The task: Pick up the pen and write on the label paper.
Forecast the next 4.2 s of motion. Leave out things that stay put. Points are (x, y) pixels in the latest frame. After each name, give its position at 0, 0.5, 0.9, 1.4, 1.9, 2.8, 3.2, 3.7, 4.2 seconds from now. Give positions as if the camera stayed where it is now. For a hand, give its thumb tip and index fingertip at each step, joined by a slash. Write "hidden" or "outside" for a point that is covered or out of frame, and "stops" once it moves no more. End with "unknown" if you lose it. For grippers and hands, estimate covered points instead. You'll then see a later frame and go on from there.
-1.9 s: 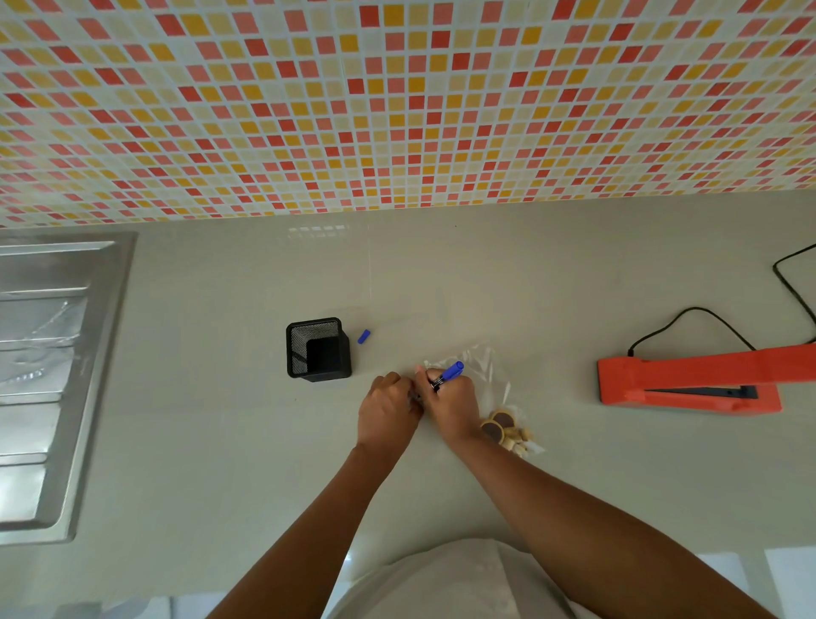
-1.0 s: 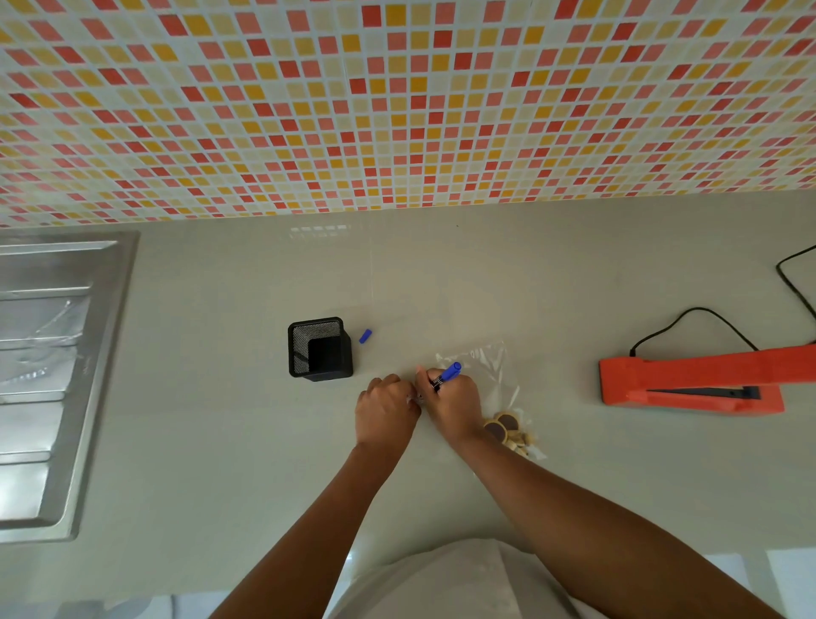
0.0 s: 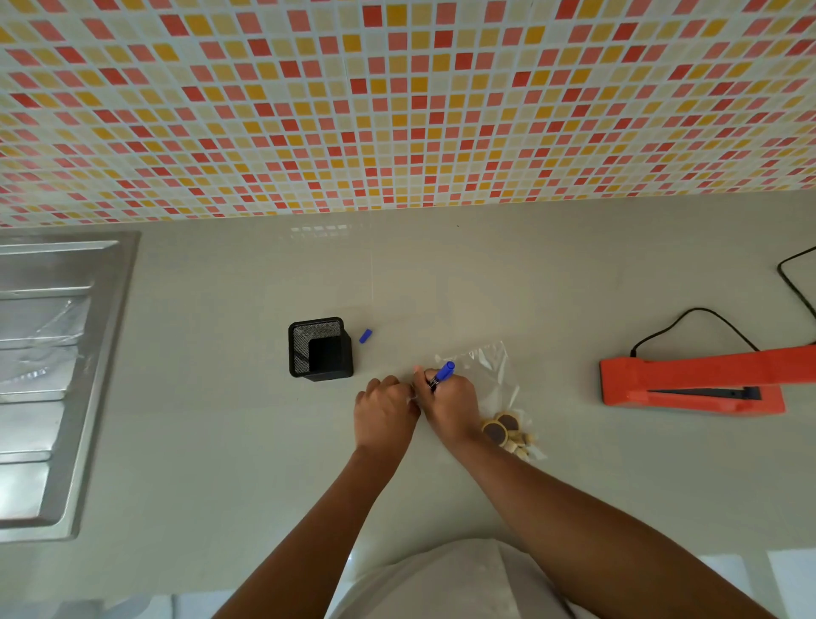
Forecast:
blue marker pen: (436, 380) (436, 380) (435, 380) (440, 378) (440, 379) (443, 378) (454, 375) (462, 370) (465, 365)
white label sticker: (413, 400) (413, 399) (412, 400) (415, 400) (416, 399) (419, 399) (423, 400) (406, 335) (406, 335)
left hand: (411, 395)/(408, 404) (410, 396)/(405, 405) (413, 395)/(406, 405) (409, 399)/(408, 401) (408, 399)/(405, 407) (408, 402)/(408, 405) (406, 408)/(408, 414) (399, 361)/(401, 358) (375, 345)/(368, 329)
right hand: (418, 369)/(431, 401) (419, 369)/(432, 401) (418, 370)/(430, 401) (421, 372)/(436, 401) (422, 372)/(435, 402) (426, 370)/(440, 400) (433, 365)/(449, 397) (443, 354)/(447, 381) (445, 354)/(442, 377)

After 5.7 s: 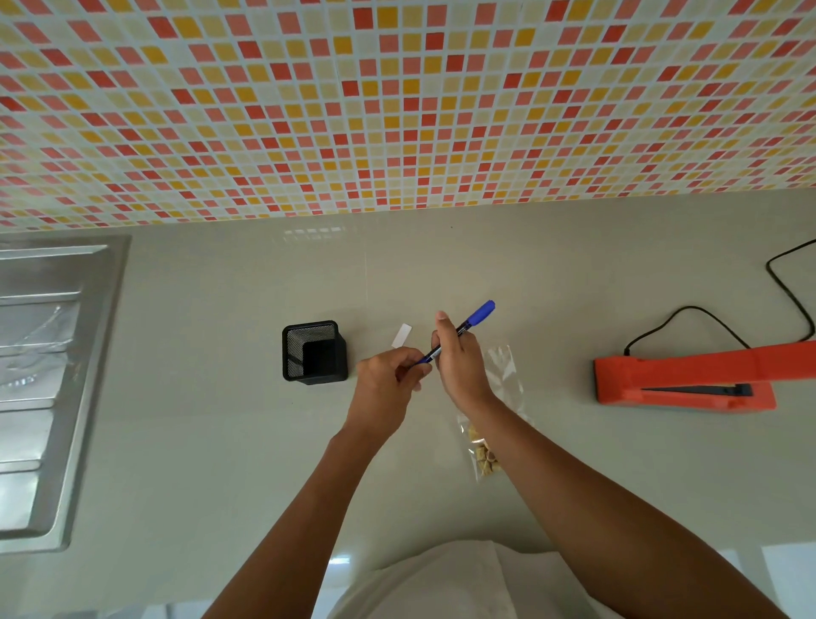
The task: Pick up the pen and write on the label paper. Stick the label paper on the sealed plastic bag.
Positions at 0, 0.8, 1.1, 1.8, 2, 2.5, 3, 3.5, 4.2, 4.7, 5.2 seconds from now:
blue marker pen: (455, 333) (265, 319) (292, 346) (307, 269) (309, 258) (322, 253) stops
small blue pen cap: (420, 362) (220, 308) (265, 334) (290, 251) (295, 239) (309, 234) stops
black mesh pen holder: (315, 354) (315, 354) (315, 354) (327, 275) (329, 264) stops
white label sticker: (402, 336) (402, 336) (402, 336) (402, 336) (402, 336) (397, 337) (400, 338) (408, 339) (428, 337) stops
left hand: (424, 367)/(428, 370) (234, 305)/(244, 312) (273, 335)/(277, 336) (290, 251)/(294, 251) (295, 240)/(298, 243) (314, 261)/(281, 244) (381, 362)/(382, 351) (393, 352)/(394, 346) (413, 342)/(415, 336) (414, 341)/(423, 331) (421, 339)/(425, 332)
right hand: (439, 314)/(449, 355) (372, 324)/(365, 324) (356, 353)/(347, 348) (361, 286)/(342, 270) (363, 277)/(345, 261) (396, 345)/(391, 319) (420, 341)/(406, 328) (431, 339)/(420, 325) (434, 343)/(432, 336) stops

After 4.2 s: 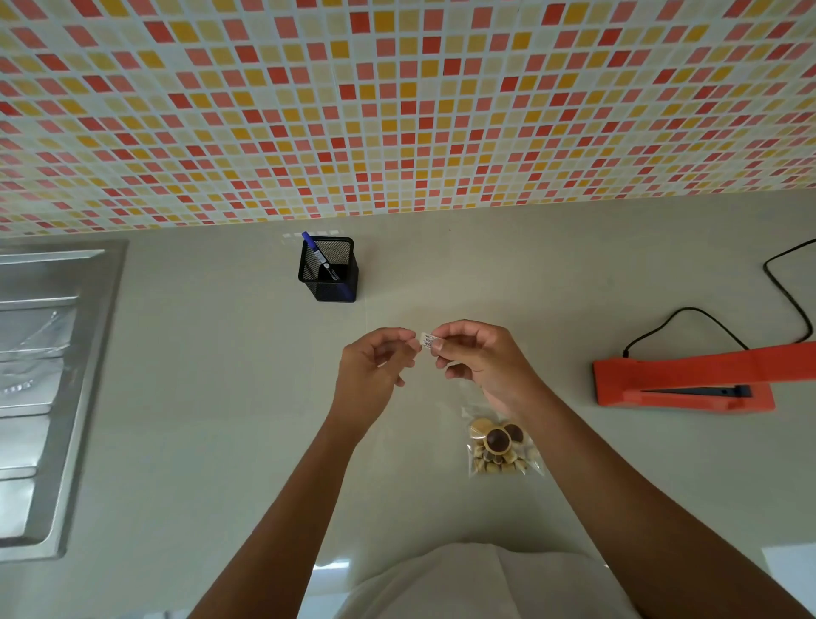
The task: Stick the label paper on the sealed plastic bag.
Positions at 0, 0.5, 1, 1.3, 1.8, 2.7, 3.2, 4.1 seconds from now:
white label sticker: (427, 341) (423, 340) (424, 340) (418, 330) (426, 324) stops
left hand: (412, 345)/(415, 339) (414, 344)/(422, 335) (420, 342)/(425, 335) (404, 329)/(407, 324) (406, 327)/(401, 330) (419, 325)/(416, 325) (422, 327)/(423, 328) (424, 328)/(432, 325)
right hand: (434, 346)/(431, 339) (428, 348)/(424, 343) (430, 348)/(427, 344) (435, 351)/(431, 338) (445, 335)/(443, 327) (441, 328)/(438, 313) (437, 327)/(437, 312) (436, 328)/(434, 322)

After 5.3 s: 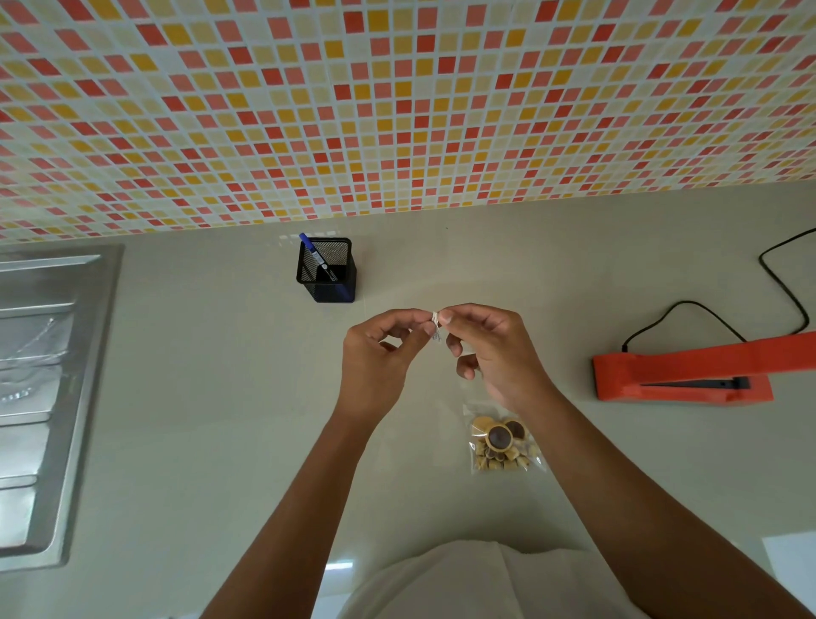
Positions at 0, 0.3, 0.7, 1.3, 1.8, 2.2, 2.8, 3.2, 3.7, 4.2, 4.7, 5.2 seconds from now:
white label sticker: (436, 323) (437, 327) (430, 334) (429, 352) (419, 344) (403, 351) (437, 371) (497, 392) (504, 402) stops
white label backing strip: hidden hidden hidden hidden (433, 347) (404, 371) (408, 365) stops
left hand: (428, 323)/(430, 319) (434, 321)/(432, 323) (419, 331)/(431, 314) (417, 339)/(425, 332) (398, 340)/(404, 341) (386, 358)/(394, 357) (431, 373)/(429, 366) (489, 394)/(487, 391) (492, 404)/(496, 403) (489, 398)/(492, 399) (492, 399)/(493, 399) (487, 401)/(478, 399)
right hand: (442, 317)/(434, 325) (440, 322)/(432, 330) (437, 325)/(430, 335) (438, 338)/(427, 345) (444, 337)/(436, 345) (418, 361)/(413, 371) (452, 354)/(453, 369) (509, 392)/(508, 391) (516, 405)/(514, 405) (513, 403)/(513, 405) (513, 404)/(513, 409) (509, 399)/(523, 402)

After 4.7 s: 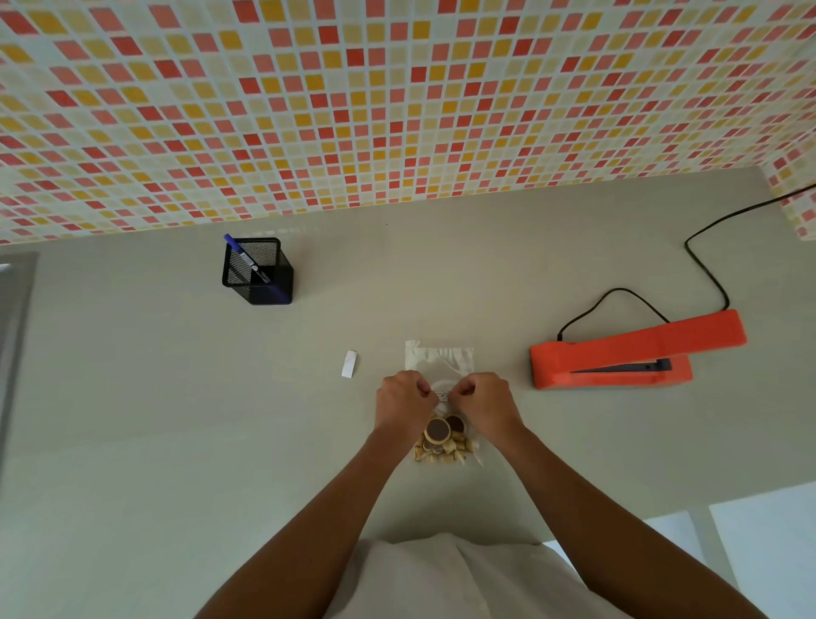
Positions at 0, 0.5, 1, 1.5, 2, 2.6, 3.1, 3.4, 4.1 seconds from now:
white label sticker: (444, 400) (439, 398) (441, 396) (423, 352) (398, 284) stops
clear plastic bag of biscuits: (442, 405) (442, 405) (442, 408) (423, 363) (401, 296) (415, 296) stops
orange heat sealer: (612, 361) (612, 361) (612, 361) (612, 361) (612, 361) (612, 361) (612, 361) (615, 360) (568, 249)
left hand: (431, 394)/(432, 394) (426, 396)/(417, 395) (407, 397)/(401, 405) (388, 366)/(389, 363) (362, 302)/(372, 299) (406, 312)/(400, 298) (549, 368)/(557, 370) (574, 357)/(559, 349) (546, 221)/(523, 233)
right hand: (452, 398)/(453, 402) (448, 393)/(462, 395) (483, 396)/(485, 394) (459, 362)/(459, 355) (441, 293)/(435, 287) (466, 320)/(462, 309) (658, 430)/(651, 419) (687, 413)/(675, 391) (633, 287)/(612, 278)

